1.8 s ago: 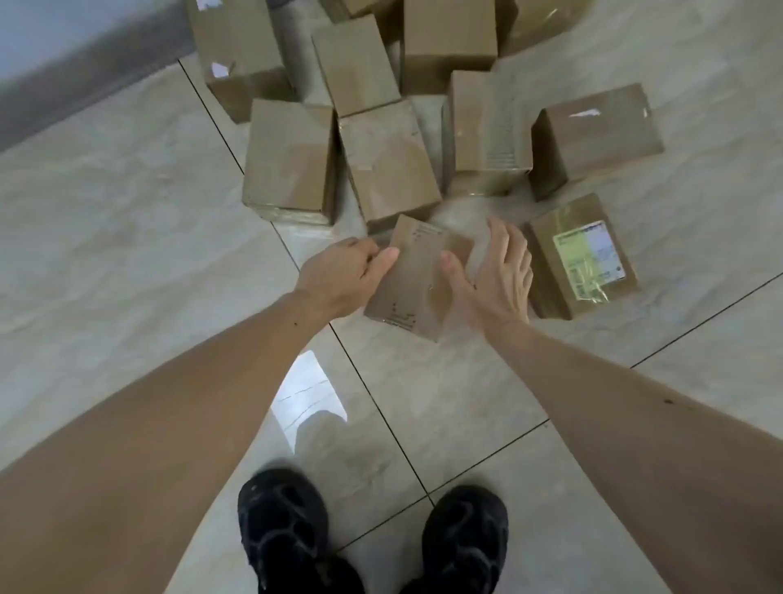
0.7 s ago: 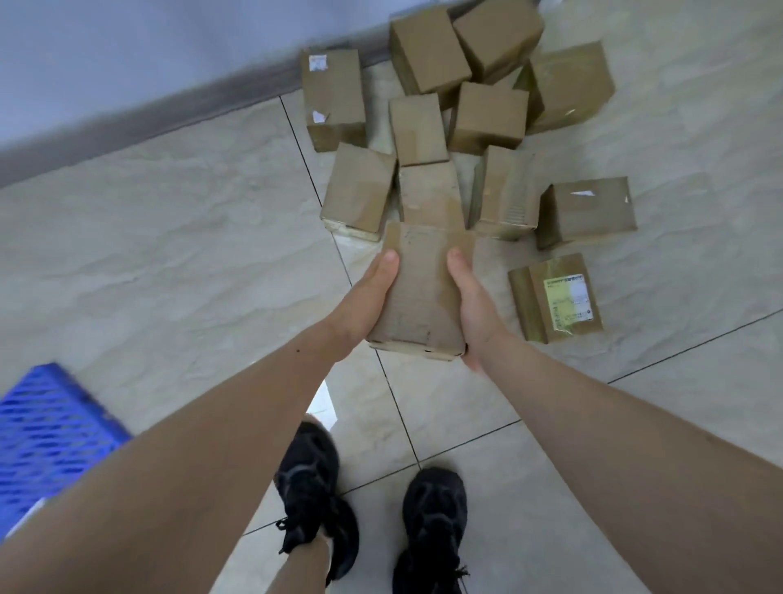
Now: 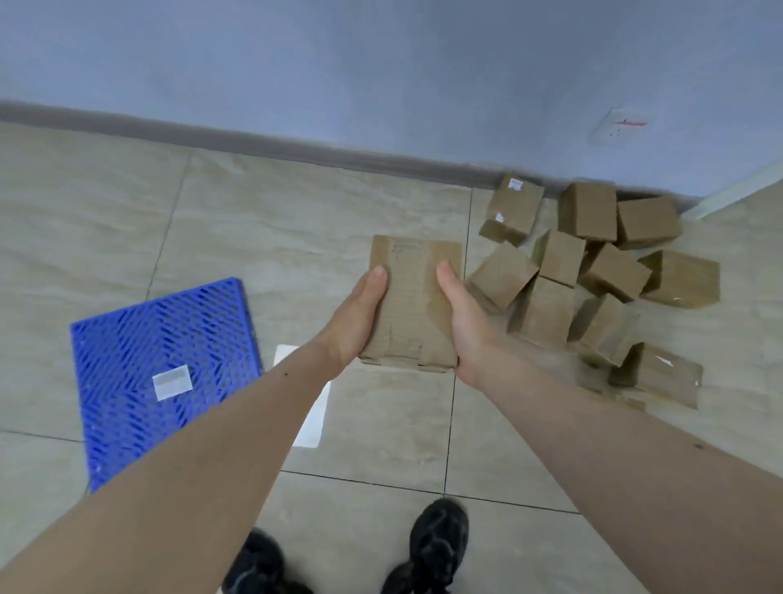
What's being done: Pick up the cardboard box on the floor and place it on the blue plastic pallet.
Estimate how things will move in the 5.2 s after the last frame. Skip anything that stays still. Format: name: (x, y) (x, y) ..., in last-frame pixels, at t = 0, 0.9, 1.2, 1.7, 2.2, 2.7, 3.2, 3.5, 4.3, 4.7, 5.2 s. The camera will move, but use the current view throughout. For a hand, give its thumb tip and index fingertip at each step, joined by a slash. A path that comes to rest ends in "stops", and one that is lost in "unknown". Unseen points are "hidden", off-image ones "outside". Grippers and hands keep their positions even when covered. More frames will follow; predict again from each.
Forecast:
small taped cardboard box: (412, 301) (43, 313) (6, 335) (40, 359) (91, 346) stops
left hand: (383, 264)/(405, 277) outside/(45, 291) outside/(8, 320) outside/(34, 352) (57, 338)/(86, 349) (61, 340)/(86, 349) outside outside (241, 455)/(261, 386) (524, 571)/(501, 478) (660, 503)/(618, 441)
right hand: (433, 261)/(412, 280) (39, 272)/(64, 298) outside/(24, 321) (45, 330)/(48, 348) (89, 323)/(105, 334) (64, 326)/(126, 328) (43, 328)/(86, 308) (7, 296)/(75, 270) (332, 506)/(400, 466) outside (752, 591)/outside

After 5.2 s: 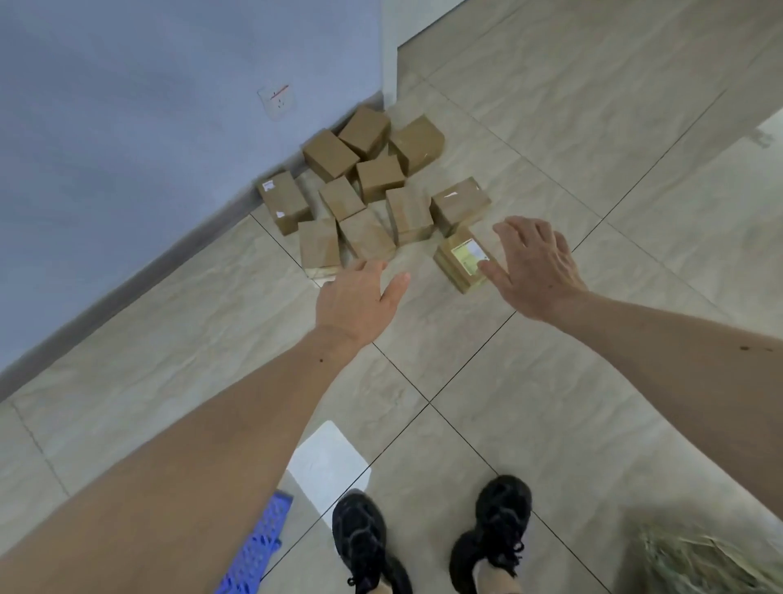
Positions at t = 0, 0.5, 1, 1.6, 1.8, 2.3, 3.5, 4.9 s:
cardboard box with yellow-green label: (465, 260) (465, 260) (465, 260) (465, 260) (465, 260) (465, 257) (360, 221) (38, 569)
left hand: (403, 271)/(382, 264) (469, 210)/(444, 215) (461, 210)/(441, 213) (459, 246)/(426, 245) (452, 253)/(420, 260) (454, 245)/(437, 254) (324, 204)/(332, 222) outside/(19, 575)
right hand: (482, 262)/(497, 232) (518, 208)/(526, 187) (494, 198)/(498, 182) (472, 238)/(478, 223) (468, 239)/(476, 230) (464, 230)/(461, 250) (335, 181)/(347, 222) outside/(43, 560)

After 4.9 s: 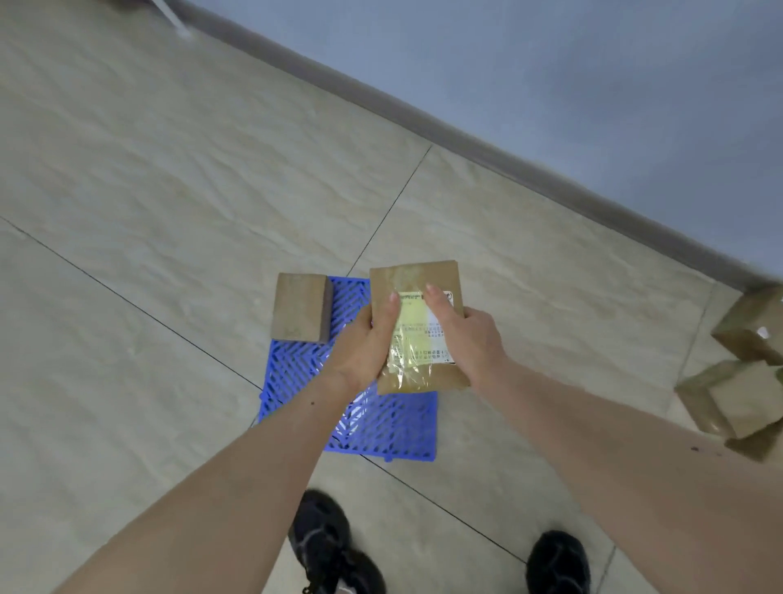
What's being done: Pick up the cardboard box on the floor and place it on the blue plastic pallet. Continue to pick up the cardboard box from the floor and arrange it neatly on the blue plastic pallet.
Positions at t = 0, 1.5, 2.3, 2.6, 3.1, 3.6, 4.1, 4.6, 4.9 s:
cardboard box with yellow-green label: (420, 327) (357, 310) (348, 305) stops
left hand: (399, 286)/(404, 306) (345, 295)/(321, 287) (514, 281)/(488, 259) (673, 353)/(634, 315) outside outside outside outside/(776, 424) outside/(752, 428)
right hand: (424, 286)/(425, 325) (363, 286)/(392, 299) (533, 328)/(568, 319) (717, 416)/(747, 409) outside outside outside outside outside

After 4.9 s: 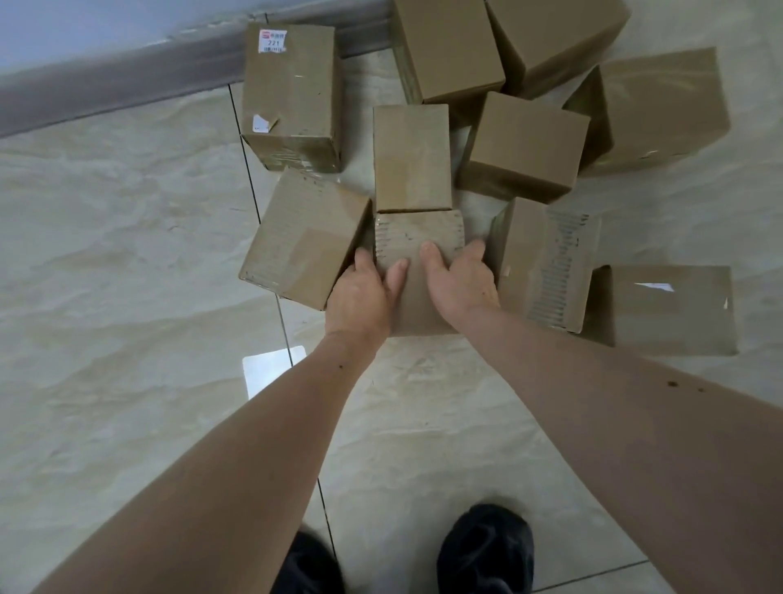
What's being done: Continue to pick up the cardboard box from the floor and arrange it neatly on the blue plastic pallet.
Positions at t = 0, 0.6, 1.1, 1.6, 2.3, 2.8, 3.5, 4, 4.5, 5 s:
cardboard box with ribbed edges: (418, 272) (421, 291) (297, 324) outside outside outside outside outside outside outside
left hand: (400, 258)/(371, 260) (389, 260)/(365, 236) (212, 263)/(235, 235) unknown
right hand: (429, 240)/(466, 239) (414, 251)/(437, 265) (279, 246)/(328, 287) outside unknown

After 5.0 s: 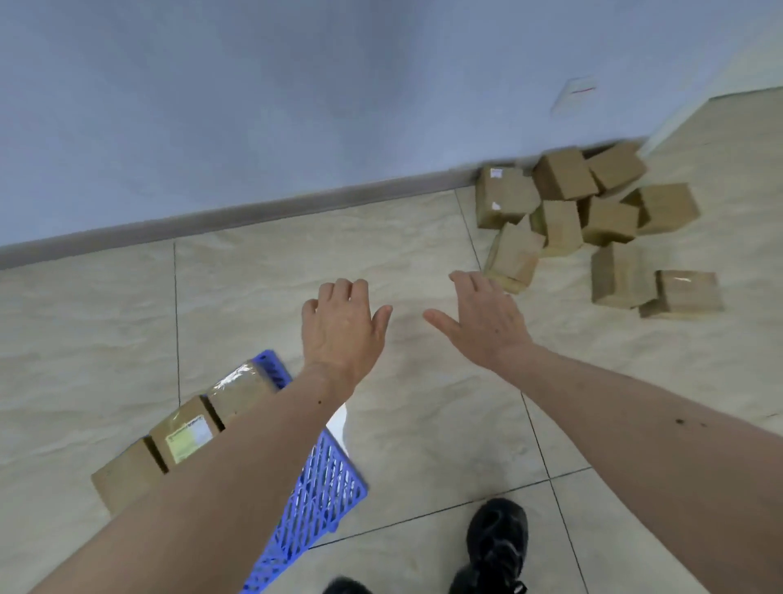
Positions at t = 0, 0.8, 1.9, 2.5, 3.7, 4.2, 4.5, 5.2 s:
plain cardboard box with clear tape: (514, 255) (514, 255) (511, 258) (522, 245) (451, 304) (265, 514) (175, 581) outside
left hand: (385, 303)/(360, 289) (594, 242)/(563, 233) (505, 233)/(486, 235) (514, 214)/(510, 226) (410, 278)/(407, 290) (203, 495)/(221, 473) (108, 569)/(154, 533) (137, 578)/(141, 578)
right hand: (427, 306)/(453, 278) (648, 246)/(665, 232) (525, 244)/(533, 261) (532, 221)/(524, 237) (446, 261)/(442, 279) (239, 476)/(272, 456) (147, 540)/(194, 503) (140, 561)/(175, 542)

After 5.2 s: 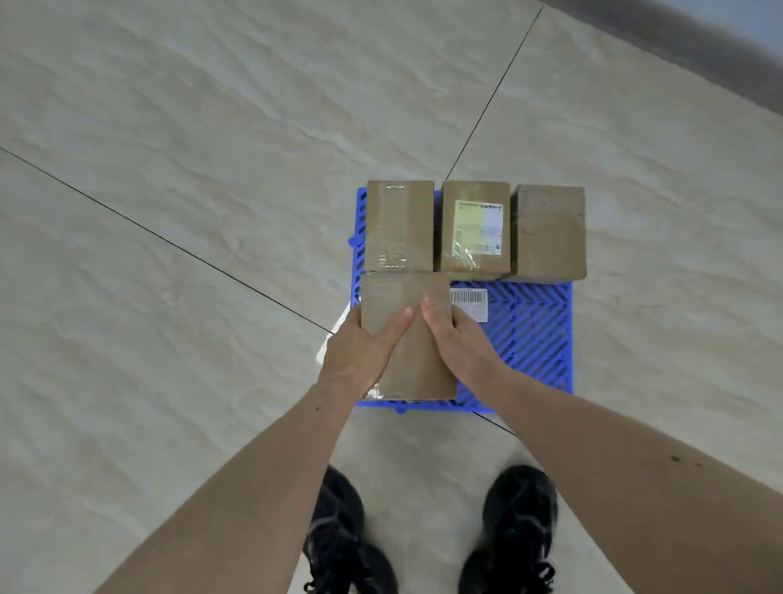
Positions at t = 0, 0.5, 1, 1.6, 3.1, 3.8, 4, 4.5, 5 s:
plain cardboard box with clear tape: (407, 336) (400, 335) (398, 331) (463, 366) hidden hidden hidden hidden hidden
left hand: (411, 308)/(389, 310) (406, 311)/(392, 309) (410, 307)/(370, 311) (590, 249)/(516, 239) outside outside outside outside outside
right hand: (420, 294)/(422, 306) (409, 305)/(417, 311) (409, 295)/(446, 304) (652, 303)/(695, 300) outside outside outside outside outside

